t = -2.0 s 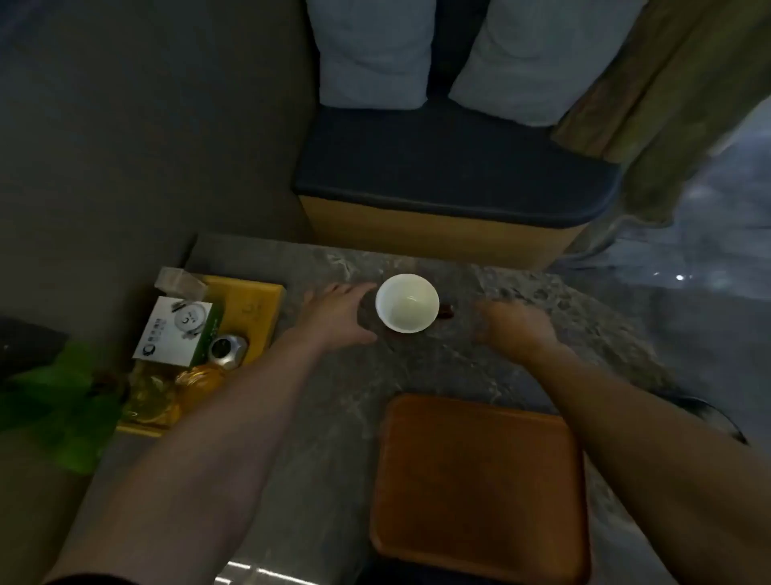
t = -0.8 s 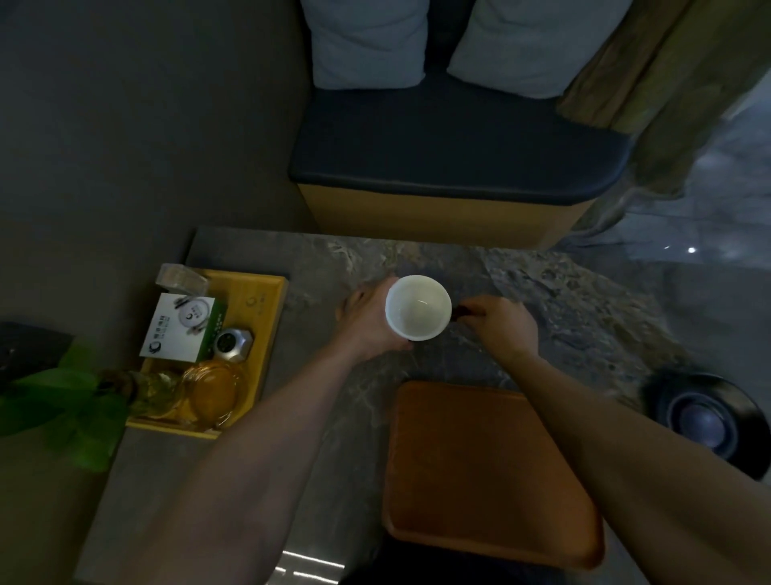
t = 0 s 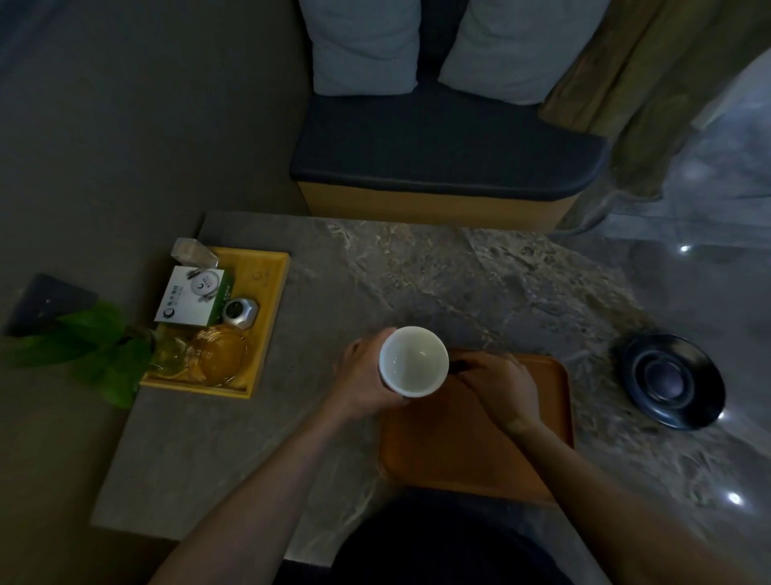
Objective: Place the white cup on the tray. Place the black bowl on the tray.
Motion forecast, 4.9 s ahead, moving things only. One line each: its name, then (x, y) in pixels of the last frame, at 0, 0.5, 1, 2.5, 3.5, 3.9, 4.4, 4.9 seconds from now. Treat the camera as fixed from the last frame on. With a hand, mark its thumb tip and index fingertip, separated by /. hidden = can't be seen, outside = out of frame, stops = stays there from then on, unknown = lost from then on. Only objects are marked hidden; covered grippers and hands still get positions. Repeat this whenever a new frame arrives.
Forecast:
left hand: (420, 396)/(402, 327) (416, 405)/(404, 336) (415, 395)/(405, 332) (468, 429)/(455, 400) (618, 448)/(601, 424) (613, 397)/(609, 362) (620, 404)/(610, 336) (639, 410)/(617, 335)
right hand: (458, 368)/(449, 361) (459, 388)/(454, 378) (456, 396)/(452, 384) (645, 480)/(641, 478) outside (739, 455)/(749, 417) (698, 432)/(730, 375) (685, 427)/(728, 370)

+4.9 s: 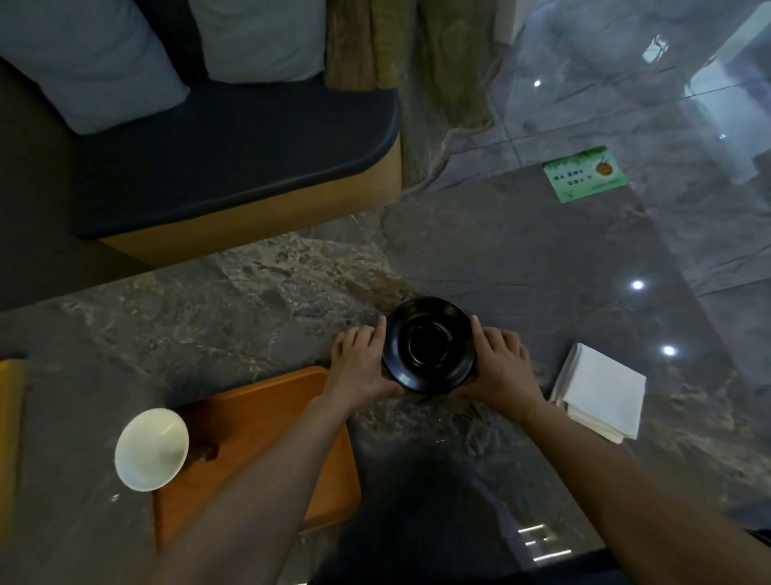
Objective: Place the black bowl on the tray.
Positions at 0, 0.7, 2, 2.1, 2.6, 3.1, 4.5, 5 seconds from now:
shallow black bowl: (429, 345) (423, 349) (304, 450) (303, 454) (302, 451) (298, 446) stops
left hand: (408, 388)/(379, 316) (407, 391)/(368, 320) (294, 502)/(243, 433) (292, 504)/(242, 436) (289, 501)/(244, 434) (284, 498)/(242, 433) stops
right hand: (444, 390)/(476, 316) (439, 394)/(470, 315) (321, 502)/(344, 408) (319, 503)/(341, 412) (317, 499)/(340, 410) (316, 495)/(336, 410) stops

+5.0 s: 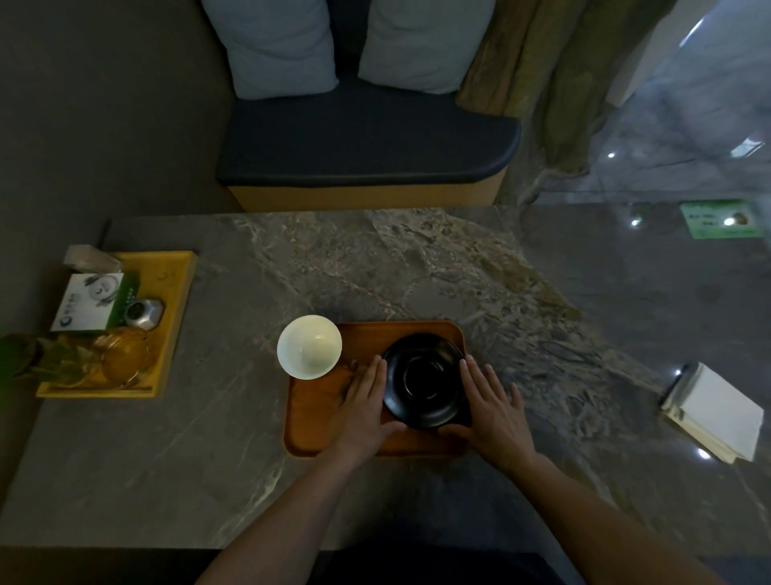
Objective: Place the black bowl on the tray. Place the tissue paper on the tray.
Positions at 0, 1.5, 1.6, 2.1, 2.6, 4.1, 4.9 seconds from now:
folded white tissue paper: (714, 411) (714, 411) (714, 411) (711, 409) (703, 410) (690, 412) (412, 463)
left hand: (405, 422)/(379, 357) (649, 431)/(626, 409) (666, 425)/(642, 404) (709, 404)/(693, 356) (695, 403)/(694, 362) (652, 403)/(646, 376) (379, 462)/(364, 426)
right hand: (437, 426)/(466, 359) outside outside (737, 433)/(761, 397) (723, 434)/(744, 397) (732, 417)/(743, 385) (439, 449)/(448, 407)

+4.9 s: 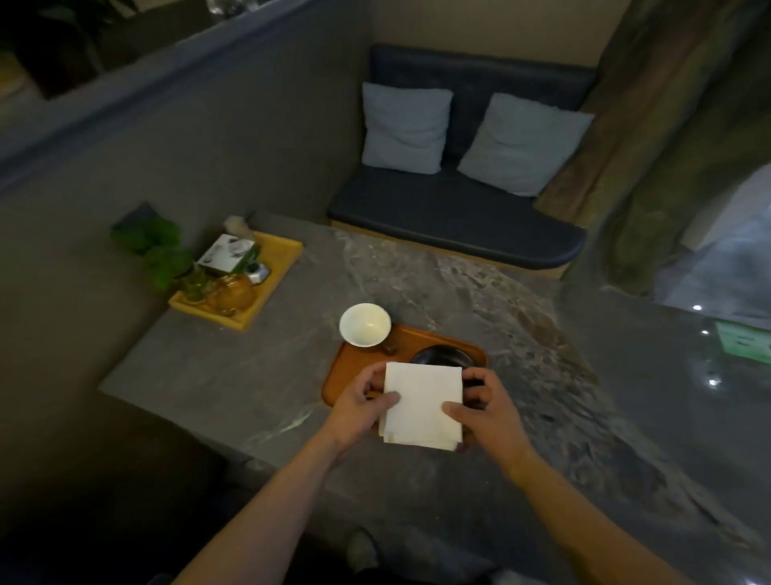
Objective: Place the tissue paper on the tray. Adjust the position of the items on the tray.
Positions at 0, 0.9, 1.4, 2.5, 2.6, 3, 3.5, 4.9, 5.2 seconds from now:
folded white tissue paper: (422, 405) (363, 391) (363, 384) (358, 377) stops
left hand: (399, 393)/(395, 366) (340, 390)/(336, 365) (345, 388)/(344, 358) (330, 360)/(334, 346) (332, 346)/(336, 324) (345, 343)/(364, 300) (359, 340)/(369, 304) stops
right hand: (445, 405)/(461, 378) (380, 402)/(394, 373) (376, 398)/(393, 366) (385, 365)/(398, 347) (388, 354)/(400, 336) (377, 338)/(386, 332) (396, 334)/(400, 329) (407, 332)/(404, 324) (407, 333)/(404, 323)

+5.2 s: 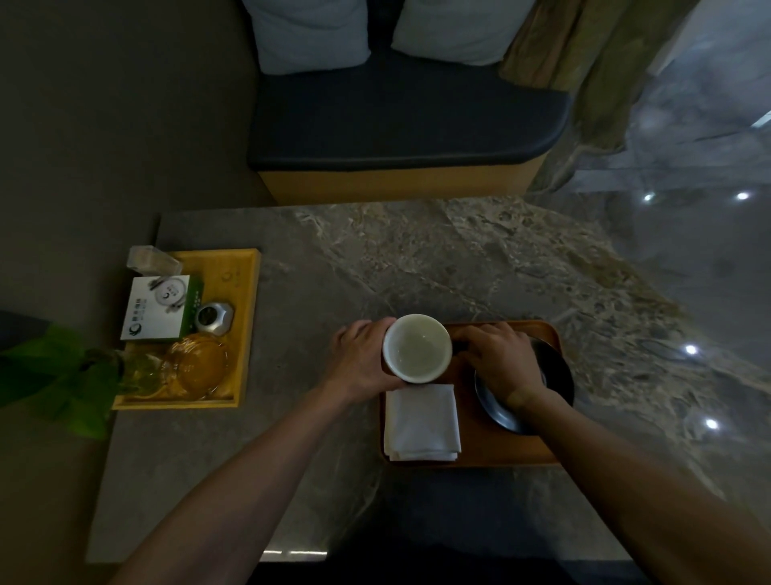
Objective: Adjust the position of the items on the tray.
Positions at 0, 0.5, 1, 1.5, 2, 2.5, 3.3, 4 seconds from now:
left hand: (413, 381)/(397, 321) (414, 380)/(398, 320) (413, 381)/(397, 321) (401, 385)/(381, 348) (429, 432)/(416, 407) (477, 440)/(464, 405) (496, 423)/(477, 361) (508, 425)/(484, 360)
right hand: (464, 348)/(452, 333) (463, 348)/(454, 335) (461, 348)/(451, 332) (470, 372)/(475, 358) (514, 424)/(515, 412) (594, 422)/(586, 411) (551, 428)/(566, 352) (552, 427)/(561, 357)

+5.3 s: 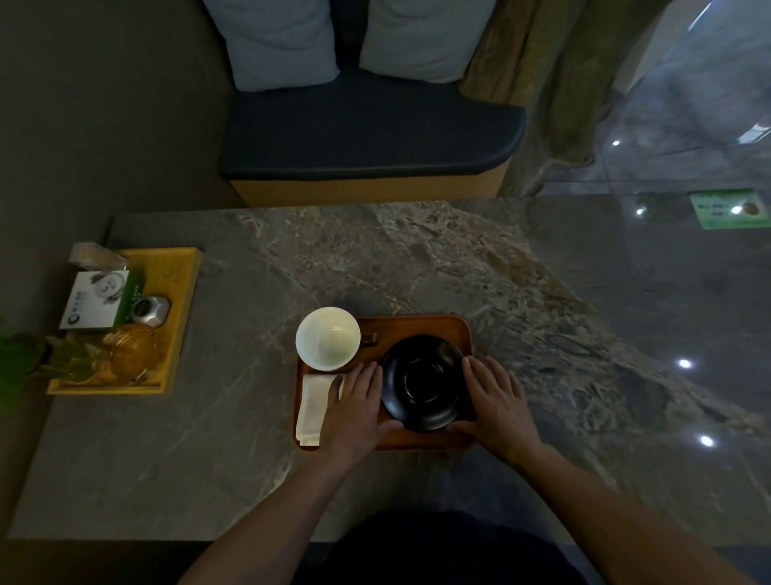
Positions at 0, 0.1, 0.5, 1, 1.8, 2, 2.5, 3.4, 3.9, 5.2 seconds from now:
left hand: (400, 416)/(378, 361) (399, 416)/(377, 361) (397, 413)/(375, 360) (396, 412)/(374, 358) (394, 411)/(375, 357) (394, 410)/(375, 356) (393, 409)/(373, 357) (339, 460)/(328, 424) (269, 467)/(271, 420) (306, 439)/(313, 402)
right hand: (444, 424)/(466, 358) (443, 423)/(467, 360) (440, 419)/(464, 356) (440, 421)/(463, 357) (438, 419)/(463, 355) (438, 418)/(462, 355) (438, 418)/(464, 355) (428, 439)/(427, 401) (361, 454)/(363, 422) (353, 446)/(346, 409)

